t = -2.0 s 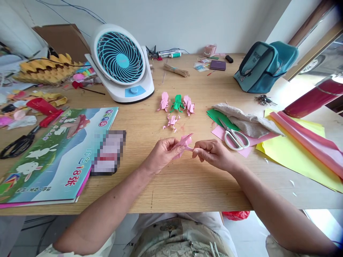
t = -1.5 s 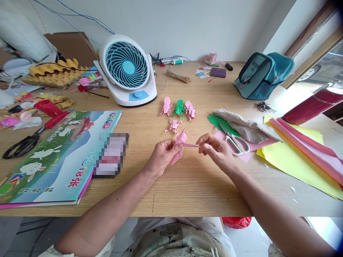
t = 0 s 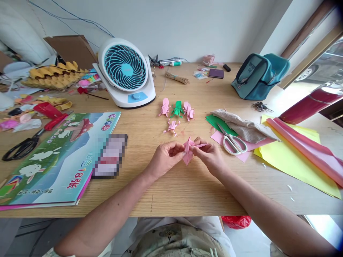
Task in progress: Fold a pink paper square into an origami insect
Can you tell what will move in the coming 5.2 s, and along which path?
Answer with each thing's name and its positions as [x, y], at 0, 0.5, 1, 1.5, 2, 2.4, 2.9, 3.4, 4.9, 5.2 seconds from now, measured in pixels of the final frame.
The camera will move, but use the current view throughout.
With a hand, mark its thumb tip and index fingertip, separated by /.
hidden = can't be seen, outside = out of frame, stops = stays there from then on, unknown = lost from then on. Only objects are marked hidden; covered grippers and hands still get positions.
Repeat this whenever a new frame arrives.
left hand: [188, 153]/[188, 152] [187, 150]/[183, 152] [189, 152]/[183, 154] [186, 148]/[181, 146] [183, 149]/[184, 147] [183, 153]/[183, 152] [181, 154]/[184, 153] [181, 155]/[183, 156] [188, 154]/[181, 153] [188, 148]/[186, 149]
right hand: [189, 148]/[191, 151] [185, 150]/[187, 150] [185, 152]/[187, 153] [185, 152]/[186, 153] [185, 154]/[185, 157] [185, 155]/[186, 158] [184, 157]/[186, 159] [181, 158]/[185, 160] [191, 147]/[190, 150] [188, 148]/[189, 151]

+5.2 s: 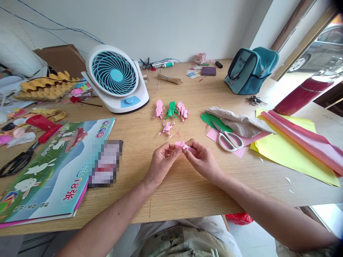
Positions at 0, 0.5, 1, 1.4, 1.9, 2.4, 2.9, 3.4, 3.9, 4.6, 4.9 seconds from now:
partly folded pink origami insect: [181, 146] [178, 146] [179, 148] [179, 151] [180, 154] [179, 154] [178, 155] [173, 150] [175, 153] [177, 151] [176, 148]
left hand: [182, 149]/[181, 150] [180, 149]/[177, 151] [182, 151]/[178, 151] [183, 154]/[176, 152] [184, 155]/[178, 153] [184, 156]/[181, 155] [183, 155]/[181, 154] [179, 148]/[177, 150] [181, 151]/[174, 156] [182, 148]/[180, 150] [181, 148]/[178, 153]
right hand: [182, 149]/[184, 152] [182, 149]/[183, 151] [183, 149]/[183, 152] [182, 151]/[181, 154] [182, 153]/[182, 154] [181, 153]/[182, 154] [181, 154]/[184, 155] [179, 154]/[181, 156] [178, 155]/[180, 161] [173, 155]/[181, 164] [171, 158]/[180, 163]

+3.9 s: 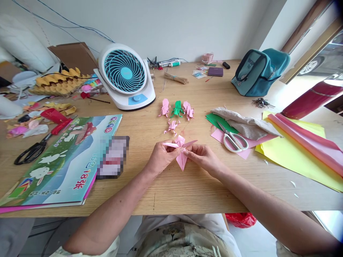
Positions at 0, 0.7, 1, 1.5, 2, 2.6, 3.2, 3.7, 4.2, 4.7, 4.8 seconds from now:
partly folded pink origami insect: [181, 150] [183, 148] [182, 146] [182, 145] [182, 147] [184, 151] [184, 151] [182, 152] [184, 153] [185, 163] [185, 162]
left hand: [187, 148]/[179, 153] [188, 146]/[186, 148] [187, 146]/[183, 150] [185, 143]/[183, 146] [186, 146]/[183, 150] [188, 149]/[183, 153] [190, 150]/[184, 154] [187, 149]/[181, 154] [190, 152]/[185, 155] [190, 164]/[188, 163] [191, 162]/[189, 162]
right hand: [184, 152]/[185, 159] [180, 152]/[186, 161] [177, 155]/[185, 160] [177, 159]/[184, 161] [178, 161]/[183, 160] [186, 148]/[188, 150] [186, 147]/[188, 150] [186, 148]/[189, 151] [188, 148]/[190, 147] [183, 158]/[185, 159] [183, 157]/[186, 157]

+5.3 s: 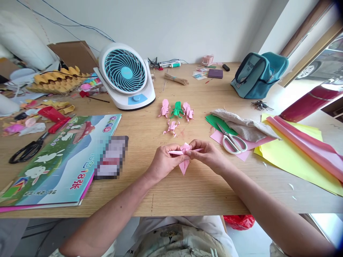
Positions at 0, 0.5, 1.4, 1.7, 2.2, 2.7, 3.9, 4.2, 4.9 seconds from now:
partly folded pink origami insect: [185, 156] [186, 153] [186, 155] [185, 157] [181, 154] [177, 151] [180, 153] [181, 153] [177, 156]
left hand: [191, 156]/[184, 157] [191, 153]/[183, 155] [191, 158]/[183, 156] [191, 159]/[181, 158] [187, 154]/[182, 155] [184, 149]/[178, 154] [181, 151]/[185, 149] [184, 151]/[187, 152] [191, 153]/[181, 159]
right hand: [186, 154]/[188, 153] [185, 153]/[191, 152] [186, 154]/[192, 154] [187, 155]/[190, 156] [186, 153]/[189, 155] [194, 142]/[196, 147] [190, 143]/[189, 152] [190, 144]/[193, 151] [191, 151]/[189, 153]

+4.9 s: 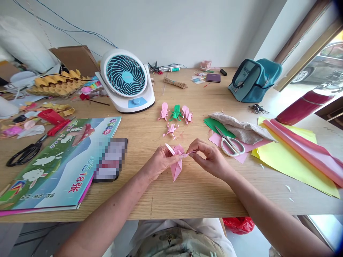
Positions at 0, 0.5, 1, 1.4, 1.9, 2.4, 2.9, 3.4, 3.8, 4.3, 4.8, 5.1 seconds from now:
partly folded pink origami insect: [176, 158] [177, 152] [181, 154] [180, 151] [180, 151] [179, 151] [180, 151] [180, 150] [178, 151] stops
left hand: [190, 156]/[180, 162] [184, 152]/[182, 157] [183, 154]/[187, 155] [183, 153]/[184, 156] [185, 154]/[181, 160] [183, 154]/[180, 160] [183, 154]/[180, 159] [184, 154]/[181, 159] [183, 154]/[181, 158] [181, 155]/[183, 158] [185, 155]/[186, 156] [183, 156]/[185, 158]
right hand: [191, 153]/[188, 155] [191, 149]/[192, 153] [187, 150]/[190, 155] [188, 151]/[189, 154] [187, 154]/[188, 156] [187, 156]/[187, 154] [186, 155]/[186, 154] [188, 153]/[188, 155] [186, 157]/[187, 155] [186, 159]/[188, 156] [188, 153]/[189, 154] [187, 156]/[188, 156]

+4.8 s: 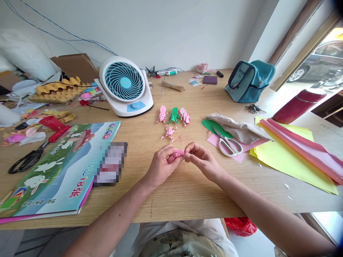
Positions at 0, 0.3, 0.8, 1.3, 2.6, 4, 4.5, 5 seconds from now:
partly folded pink origami insect: [177, 154] [176, 155] [178, 157] [177, 156] [178, 161] [179, 152] stops
left hand: [183, 156]/[184, 157] [181, 157]/[183, 159] [185, 160]/[185, 163] [181, 159]/[184, 160] [184, 162]/[184, 164] [184, 157]/[174, 160] [183, 155]/[172, 158] [183, 155]/[182, 155]
right hand: [186, 155]/[186, 155] [184, 157]/[185, 157] [188, 159]/[187, 162] [185, 160]/[187, 159] [187, 160]/[187, 164] [185, 158]/[187, 160] [186, 157]/[189, 160] [186, 159]/[186, 161]

